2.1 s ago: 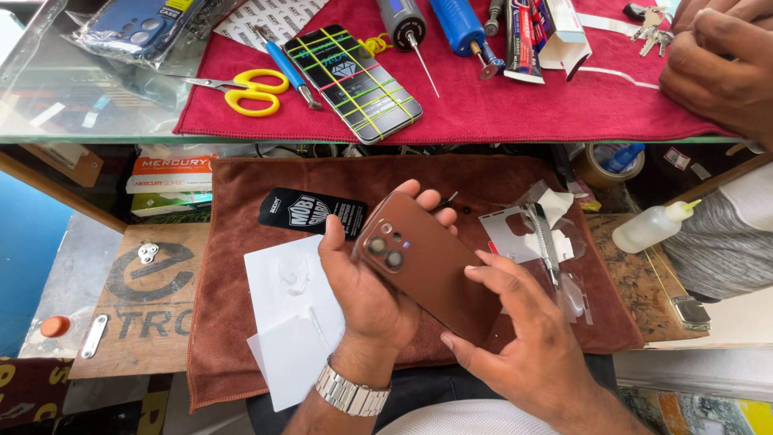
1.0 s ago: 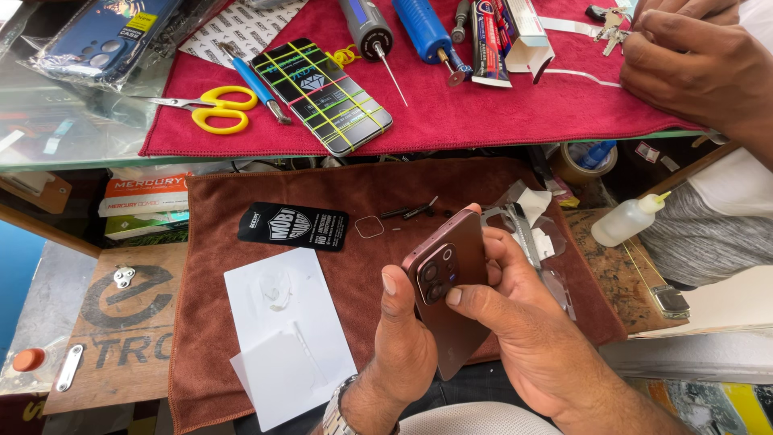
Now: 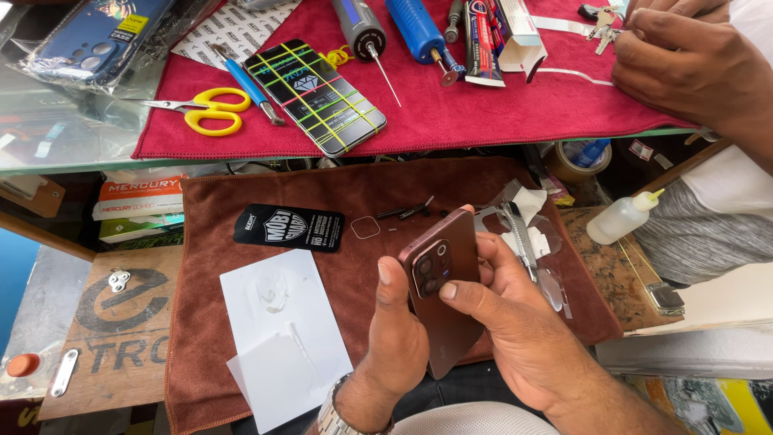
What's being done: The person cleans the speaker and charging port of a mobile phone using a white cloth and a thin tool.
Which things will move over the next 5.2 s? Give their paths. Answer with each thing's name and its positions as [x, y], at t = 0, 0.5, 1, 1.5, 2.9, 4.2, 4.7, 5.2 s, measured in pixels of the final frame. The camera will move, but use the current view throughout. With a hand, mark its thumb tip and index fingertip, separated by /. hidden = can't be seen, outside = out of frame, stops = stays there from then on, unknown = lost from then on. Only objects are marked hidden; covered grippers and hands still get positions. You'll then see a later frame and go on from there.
brown smartphone: [444, 290] [436, 299] [378, 284] stops
white cleaning cloth: [528, 202] [528, 202] [528, 202] [546, 184] hidden [414, 220] [418, 265] [433, 283]
left hand: [381, 268]/[465, 249] [340, 231]/[444, 198] [367, 236]/[378, 245] [372, 252]/[346, 241] [388, 221]/[363, 202] [390, 220]/[365, 197] [405, 267]/[381, 232] [408, 269]/[407, 269]
right hand: [459, 287]/[452, 247] [532, 256]/[509, 250] [546, 213]/[546, 207] [542, 175]/[548, 171] [405, 127]/[397, 128] [405, 204]/[403, 199] [424, 232]/[411, 242] [441, 248]/[428, 238]

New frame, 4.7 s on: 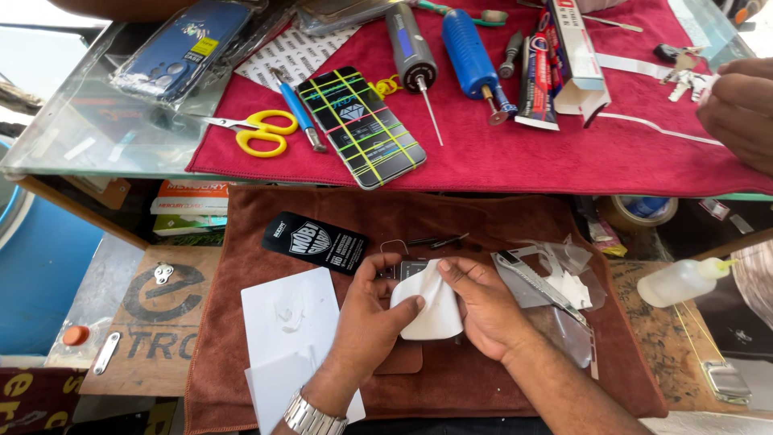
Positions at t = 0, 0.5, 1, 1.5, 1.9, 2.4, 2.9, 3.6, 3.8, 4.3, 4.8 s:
brown smartphone: [401, 326] [401, 326] [401, 326] [401, 326] [401, 326] [401, 326] [401, 326] [401, 326] [390, 308] [395, 302] [424, 317]
white cleaning cloth: [428, 304] [434, 324] [441, 355] [435, 339] [445, 348] [460, 353] [462, 356] [474, 351] [488, 334] [504, 339] [496, 406]
thin black card tool: [417, 271] hidden hidden hidden hidden [469, 392] [457, 391] [474, 391] [487, 368] [502, 374] outside
left hand: [419, 298]/[401, 257] [422, 302]/[423, 300] [436, 336]/[433, 314] [426, 310]/[424, 311] [434, 321]/[438, 322] [445, 323]/[449, 326] [450, 330]/[446, 334] [402, 299]/[393, 295] [401, 297]/[353, 262] [413, 287]/[380, 246] [404, 329]/[440, 266]
right hand: [447, 262]/[432, 270] [459, 284]/[448, 270] [451, 314]/[439, 319] [459, 322]/[450, 303] [458, 319]/[456, 305] [465, 325]/[443, 306] [483, 328]/[449, 316] [493, 326]/[461, 317] [508, 313]/[481, 297] [529, 323]/[500, 301] [516, 368]/[456, 349]

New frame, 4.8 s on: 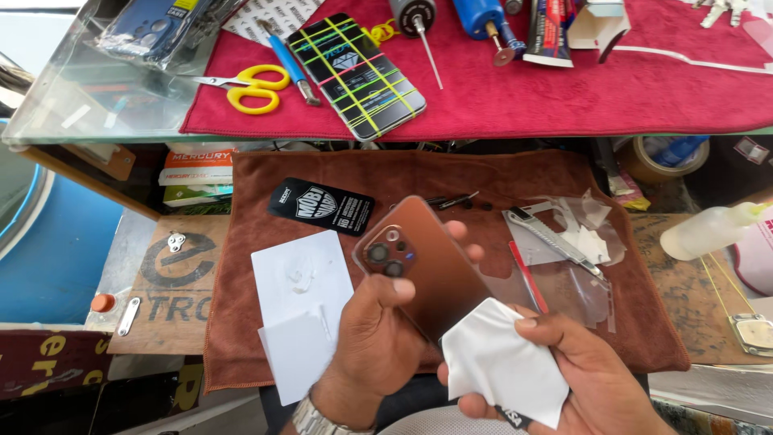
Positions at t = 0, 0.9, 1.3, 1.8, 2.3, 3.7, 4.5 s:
brown smartphone: [429, 275] [429, 299] [444, 306] [440, 304] [448, 316] [457, 382] [456, 393]
white cleaning cloth: [504, 362] [494, 327] [503, 333] [501, 342] [505, 337] [553, 305] [526, 313]
thin black card tool: [512, 416] [525, 306] [536, 309] [535, 315] [542, 314] [599, 267] [579, 283]
left hand: [404, 285]/[442, 221] [353, 276]/[451, 213] [360, 281]/[461, 226] [359, 275]/[467, 217] [368, 279]/[470, 227] [404, 274]/[517, 293] [436, 286]/[520, 318]
right hand: [524, 323]/[463, 308] [476, 340]/[488, 316] [485, 346]/[504, 320] [492, 360]/[501, 329] [503, 350]/[511, 320] [541, 335]/[553, 280] [529, 352]/[524, 297]

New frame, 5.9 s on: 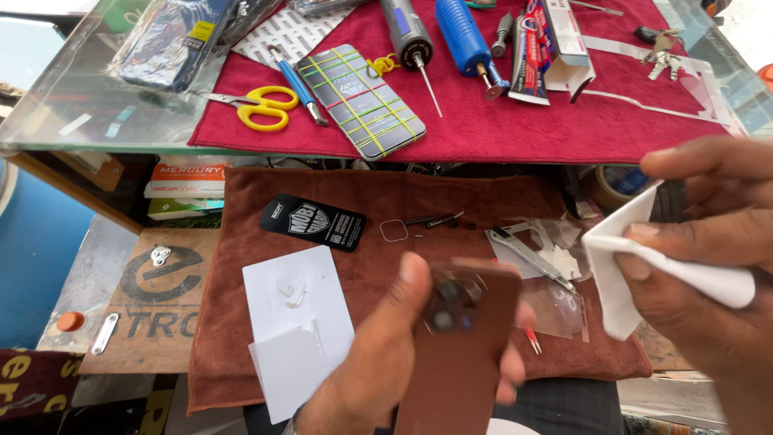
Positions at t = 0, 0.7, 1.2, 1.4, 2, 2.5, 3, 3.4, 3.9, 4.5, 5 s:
brown smartphone: [459, 356] [398, 307] [429, 318] [428, 318] [432, 321] [425, 316] [409, 297] [413, 375] [542, 331] [512, 372] [495, 353]
white cleaning cloth: [634, 260] [471, 318] [432, 352] [426, 363] [427, 376] [437, 378] [501, 366] [494, 380] [627, 283] [600, 368] [548, 369]
thin black card tool: hidden [477, 274] [441, 312] [439, 327] [442, 344] [452, 345] [512, 311] [541, 311] [577, 310] [622, 309] [595, 341]
left hand: [404, 255]/[506, 278] [359, 216]/[428, 227] [415, 246]/[454, 257] [415, 250]/[458, 266] [415, 252]/[463, 273] [426, 256]/[469, 275] [387, 247]/[422, 235] [409, 403]/[366, 348] [470, 292]/[446, 262] [511, 335]/[519, 294] [541, 343]/[519, 291]
right hand: [621, 275]/[634, 242] [474, 322]/[467, 300] [436, 360]/[433, 336] [434, 380]/[429, 354] [434, 395]/[426, 370] [449, 399]/[439, 372] [506, 361]/[514, 341] [502, 344]/[461, 336] [629, 258]/[630, 238] [606, 343]/[631, 320] [571, 342]/[563, 313]

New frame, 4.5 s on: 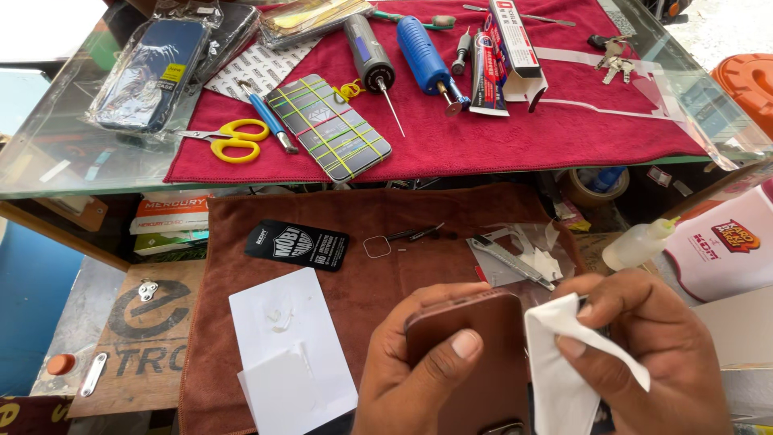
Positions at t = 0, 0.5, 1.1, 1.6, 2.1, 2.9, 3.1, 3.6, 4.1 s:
brown smartphone: [477, 375] [463, 357] [464, 363] [472, 378] [475, 378] [468, 368] stops
white cleaning cloth: [568, 362] [519, 368] [524, 371] [534, 390] [535, 392] [527, 389] stops
thin black card tool: [583, 303] [561, 336] [571, 337] [588, 366] [591, 370] [580, 357] [580, 356] [582, 365] [583, 368]
left hand: [471, 338]/[482, 297] [504, 344]/[484, 294] [505, 357]/[489, 312] [521, 379]/[499, 328] [527, 377]/[501, 326] [517, 375]/[491, 320] [514, 372]/[490, 320] [517, 379]/[496, 331] [515, 378]/[488, 326]
right hand: [571, 338]/[592, 312] [538, 340]/[531, 312] [536, 340]/[546, 328] [544, 365]/[558, 354] [548, 368]/[566, 356] [544, 358]/[562, 360] [544, 358]/[560, 360] [543, 363]/[561, 368] [543, 365]/[563, 369]

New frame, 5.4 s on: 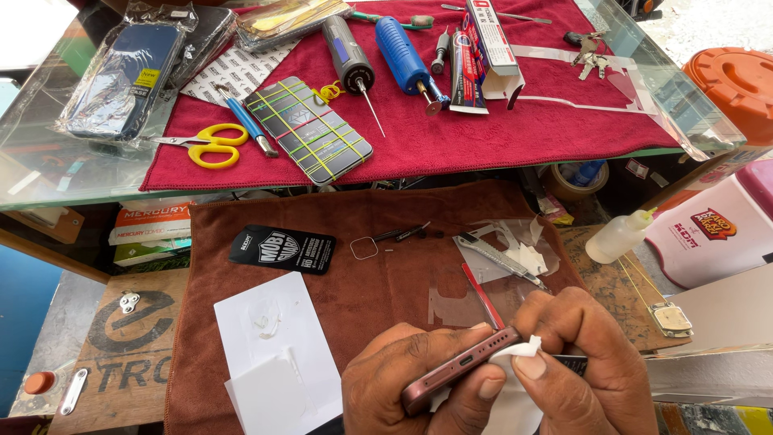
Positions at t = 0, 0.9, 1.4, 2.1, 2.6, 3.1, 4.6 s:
brown smartphone: [459, 372] [455, 369] [454, 372] [438, 348] [443, 351] [447, 353] [453, 358]
white cleaning cloth: [515, 389] [509, 389] [508, 389] [492, 374] [487, 368] [489, 370] [491, 377]
thin black card tool: [571, 364] [563, 361] [563, 362] [551, 338] [539, 348] [543, 352] [542, 358]
left hand: [507, 377]/[486, 332] [500, 373]/[480, 325] [503, 379]/[482, 332] [446, 340]/[451, 303] [474, 342]/[464, 293] [471, 351]/[467, 307] [480, 360]/[468, 321]
right hand: [532, 365]/[551, 368] [524, 358]/[541, 364] [524, 359]/[538, 366] [524, 334]/[528, 333] [503, 340]/[506, 343] [508, 342]/[515, 348] [503, 345]/[516, 356]

